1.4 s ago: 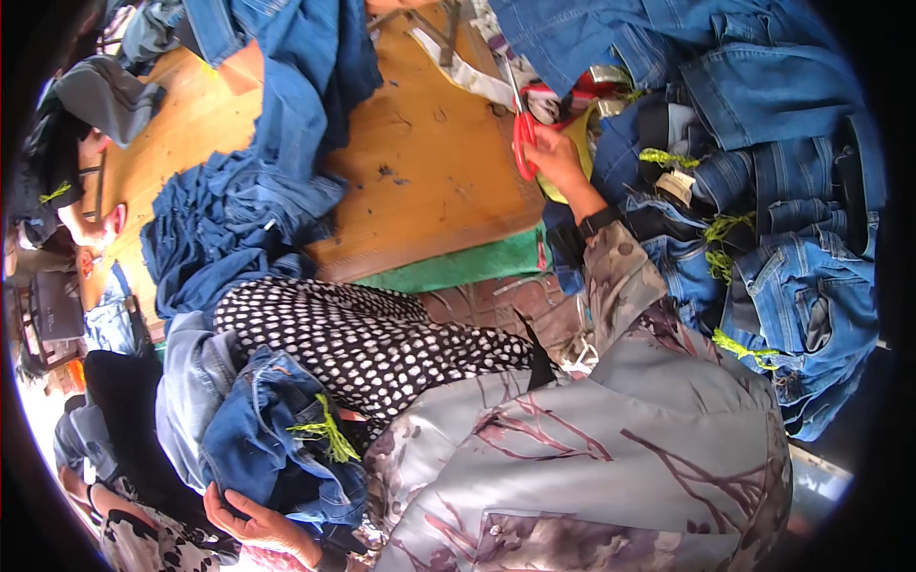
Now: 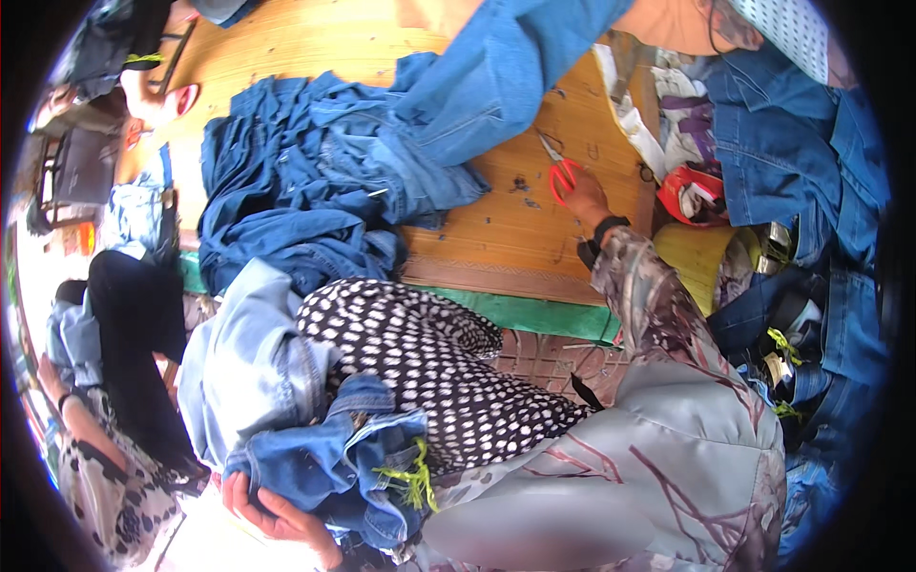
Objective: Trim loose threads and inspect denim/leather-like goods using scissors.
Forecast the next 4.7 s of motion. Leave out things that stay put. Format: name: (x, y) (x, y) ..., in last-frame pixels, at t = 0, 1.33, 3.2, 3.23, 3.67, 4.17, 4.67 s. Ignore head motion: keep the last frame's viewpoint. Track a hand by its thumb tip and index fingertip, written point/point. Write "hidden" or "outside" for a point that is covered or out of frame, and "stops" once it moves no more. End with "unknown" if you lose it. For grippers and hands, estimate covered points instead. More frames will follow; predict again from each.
red-handled scissors: (558, 169) hidden (551, 187) stops
dark blue jeans: (332, 465) (339, 490) outside stops
left hand: (258, 492)/(241, 477) (303, 498)/(290, 480) unknown
right hand: (559, 185)/(564, 172) (424, 480)/(415, 452) unknown

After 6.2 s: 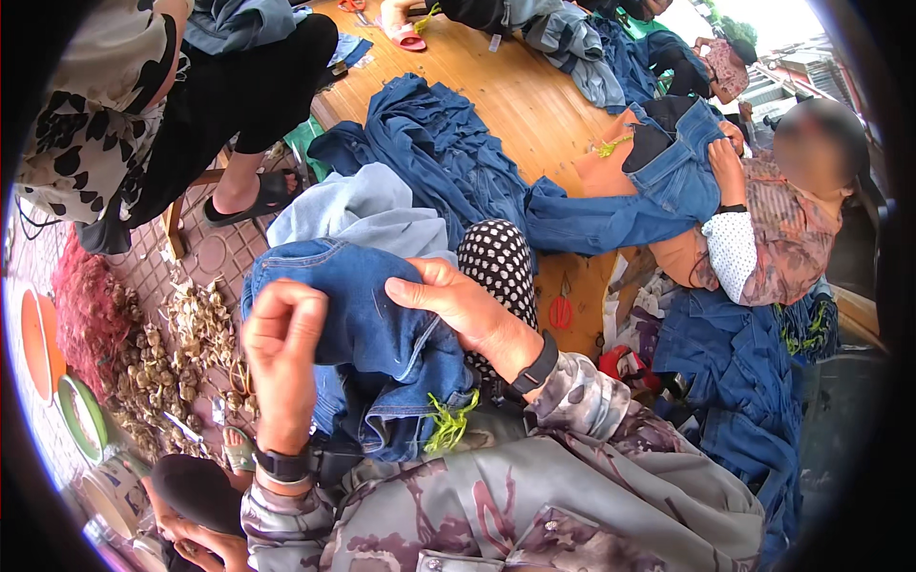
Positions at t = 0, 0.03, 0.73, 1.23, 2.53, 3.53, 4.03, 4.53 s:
dark blue jeans: (369, 336) (371, 335) (390, 341) (421, 347) (404, 363) (396, 327) (371, 294) (365, 280)
left hand: (319, 301)/(319, 304) (305, 296)/(306, 299) (315, 338)/(314, 348) (406, 375)/(401, 373) (368, 327)/(359, 295) (304, 205)/(296, 234) (299, 153)/(291, 181) (319, 250)/(263, 200)
right hand: (384, 285)/(357, 288) (385, 282)/(358, 285) (437, 361)/(414, 281) (457, 392)/(411, 286) (427, 371)/(398, 288) (483, 275)/(477, 227) (413, 284)/(405, 249) (428, 231)/(402, 235)

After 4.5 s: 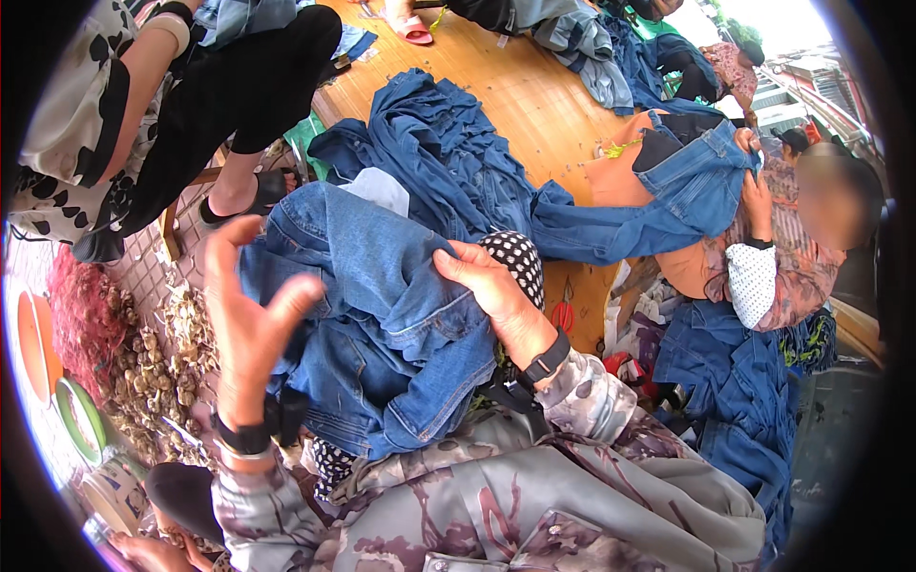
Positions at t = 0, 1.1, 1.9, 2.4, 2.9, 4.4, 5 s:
dark blue jeans: (375, 317) (372, 303) (388, 323) (379, 347) (376, 339) (378, 329) (378, 332)
left hand: (321, 281)/(258, 222) (274, 239)/(269, 229) (347, 485)/(322, 493) (364, 470)/(340, 469) (362, 458)/(362, 444) (347, 437)/(342, 403) (348, 434)/(345, 402)
right hand: (439, 255)/(410, 257) (453, 208)/(440, 212) (504, 197)/(498, 187) (472, 333)/(471, 309) (403, 399)/(404, 350) (368, 428)/(346, 425) (387, 417)/(387, 414)

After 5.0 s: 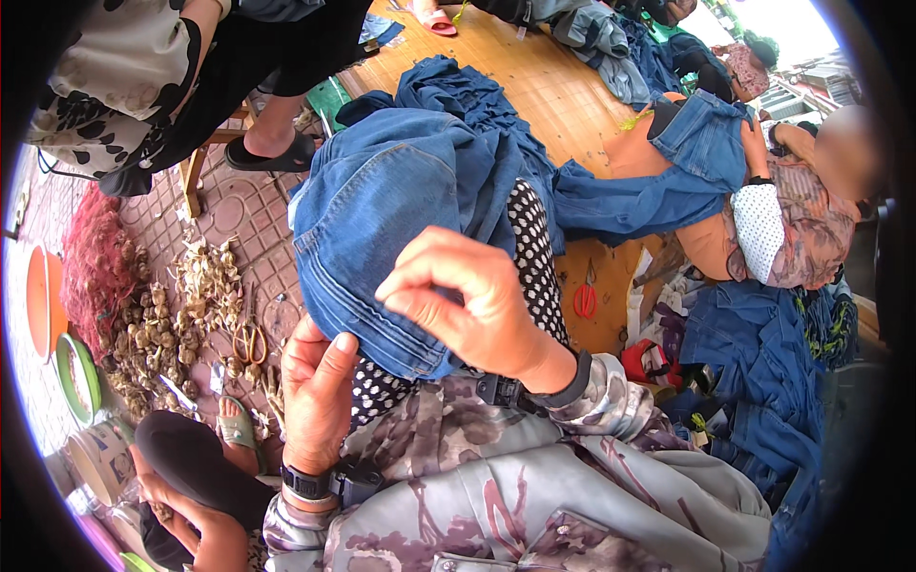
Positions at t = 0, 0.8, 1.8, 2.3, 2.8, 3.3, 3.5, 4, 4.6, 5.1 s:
dark blue jeans: (394, 229) (400, 230) (400, 230) (401, 235) (407, 235) (414, 232) (414, 232) (412, 246) (382, 224) (393, 217)
left hand: (344, 339)/(348, 303) (335, 331)/(333, 336) (234, 344)/(244, 357) (332, 311)/(353, 308) (334, 317)/(357, 310) (362, 315)/(374, 284) (355, 317)/(370, 287) (327, 305)/(357, 276) (241, 266)/(267, 239) (254, 297)/(295, 256)
right hand: (392, 294)/(393, 291) (384, 300)/(390, 296) (395, 302)/(394, 302) (389, 329)/(392, 321) (390, 323)/(399, 317) (425, 312)/(431, 308) (421, 308)/(431, 305) (461, 347)/(473, 342) (400, 486)/(373, 472) (461, 309)/(461, 273)

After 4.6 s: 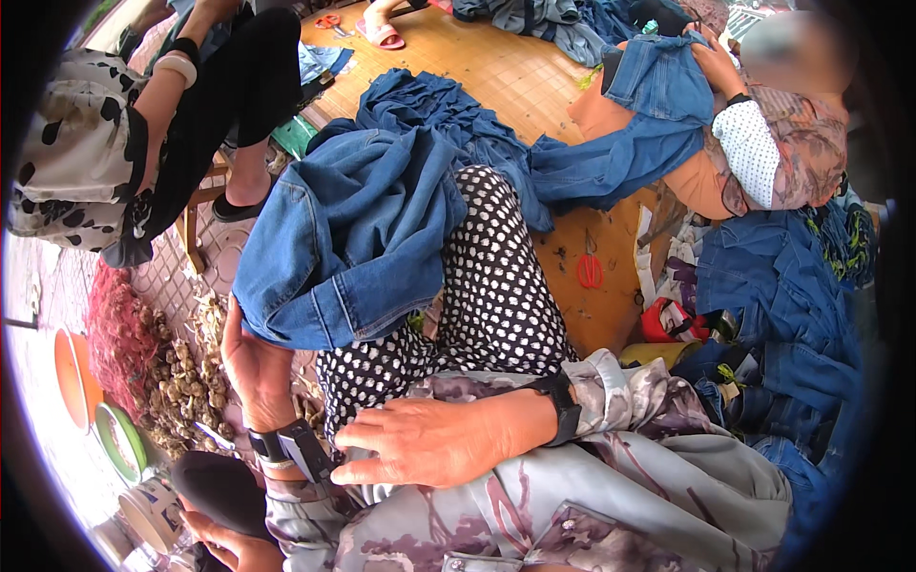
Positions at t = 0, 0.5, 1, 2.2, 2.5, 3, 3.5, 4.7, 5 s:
dark blue jeans: (346, 240) (351, 231) (345, 240) (341, 256) (341, 242) (305, 226) (309, 222) (322, 231) (322, 226)
left hand: (230, 303)/(248, 276) (242, 326)/(273, 285) (267, 327)/(284, 285) (217, 385)/(210, 359) (297, 283)/(296, 267) (254, 276)/(227, 236) (262, 238)/(262, 251) (277, 286)/(283, 289) (314, 300)/(314, 297)
right hand: (389, 480)/(358, 468) (423, 302)/(412, 268) (438, 271)/(430, 250) (453, 254)/(410, 217) (433, 266)/(395, 220) (342, 238)/(335, 199) (343, 269)/(332, 229) (389, 264)/(343, 232) (388, 263)/(346, 236)

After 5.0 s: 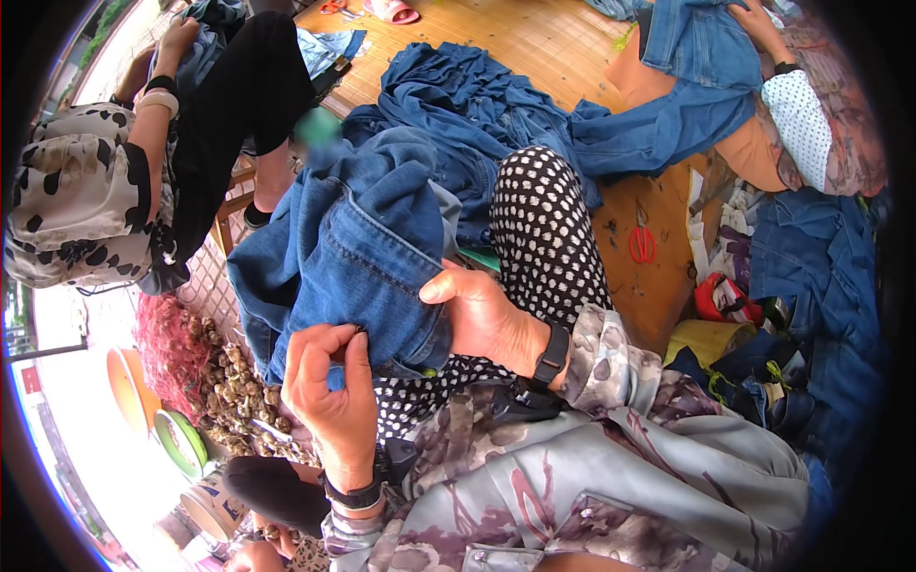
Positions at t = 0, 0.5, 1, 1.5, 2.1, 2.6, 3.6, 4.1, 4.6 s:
dark blue jeans: (348, 260) (356, 269) (347, 279) (335, 274) (329, 316) (343, 311) (354, 300) (349, 299) (349, 290)
left hand: (350, 336)/(349, 336) (230, 390)/(240, 393) (297, 409)/(289, 406) (361, 300)/(298, 247) (331, 436)/(318, 417) (373, 403)/(347, 400) (300, 381)/(300, 351) (300, 377)/(314, 341) (311, 374)/(317, 338)
right hand: (422, 293)/(376, 264) (446, 274)/(396, 251) (446, 268)/(402, 244) (401, 386)/(385, 338) (417, 319)/(400, 296) (397, 317)/(386, 249) (457, 262)/(443, 209) (366, 363)/(338, 351) (341, 339)/(320, 328)

